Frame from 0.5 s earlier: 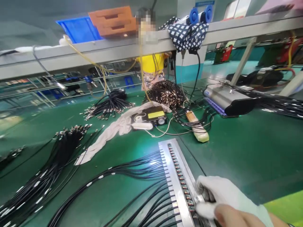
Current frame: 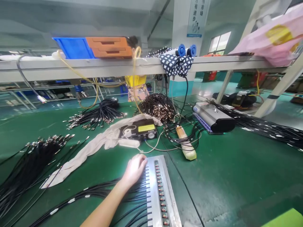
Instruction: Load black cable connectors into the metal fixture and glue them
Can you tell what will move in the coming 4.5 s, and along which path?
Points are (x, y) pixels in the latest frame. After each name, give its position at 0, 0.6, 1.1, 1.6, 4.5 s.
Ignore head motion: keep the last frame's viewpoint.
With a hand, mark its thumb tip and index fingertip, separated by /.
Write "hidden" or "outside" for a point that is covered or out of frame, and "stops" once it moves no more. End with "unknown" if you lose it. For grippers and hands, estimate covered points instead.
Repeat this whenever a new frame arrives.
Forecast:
slotted metal fixture with hinged lid: (160, 194) (156, 180) (156, 171) (156, 177) (160, 197)
bundle of black cables with connectors: (90, 194) (90, 194) (90, 194) (74, 208) hidden
left hand: (147, 159)/(145, 161) (144, 160)/(144, 165) (144, 160)/(145, 164) (106, 210)/(110, 180) unknown

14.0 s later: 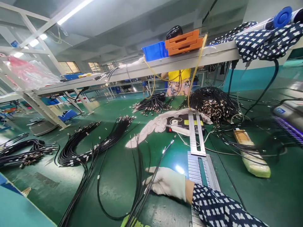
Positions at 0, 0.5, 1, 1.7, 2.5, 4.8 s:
bundle of black cables with connectors: (135, 211) (136, 207) (144, 197) (143, 201) (142, 200) (155, 224)
right hand: (151, 181)/(147, 171) (144, 177)/(147, 178) (146, 198)/(149, 198) (159, 159)/(163, 166) (162, 164)/(167, 176) unknown

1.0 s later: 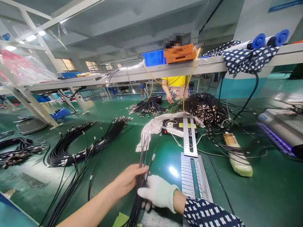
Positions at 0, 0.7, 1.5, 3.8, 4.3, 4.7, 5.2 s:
bundle of black cables with connectors: (138, 195) (137, 198) (137, 197) (148, 223) (102, 226) (133, 160) (136, 154)
left hand: (148, 168)/(148, 172) (152, 199)/(144, 195) (150, 189)/(145, 194) (96, 168)/(105, 165) unknown
right hand: (140, 197)/(143, 196) (154, 158)/(158, 165) (157, 162)/(161, 174) unknown

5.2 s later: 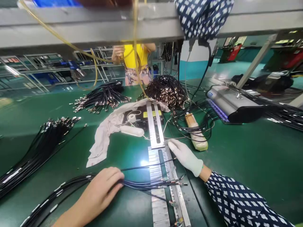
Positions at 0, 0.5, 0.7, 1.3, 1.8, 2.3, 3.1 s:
bundle of black cables with connectors: (76, 183) (91, 177) stops
left hand: (121, 185)/(125, 180) (145, 178)/(148, 178) (137, 171)/(140, 171) (139, 167)/(150, 166) (141, 167)/(151, 165) (137, 174)/(149, 168) (141, 189)/(139, 196)
right hand: (169, 142)/(164, 143) (182, 148)/(177, 143) (182, 148)/(178, 145) (179, 150)/(176, 149) (176, 161)/(169, 159) (174, 164)/(165, 162) (173, 164)/(165, 163)

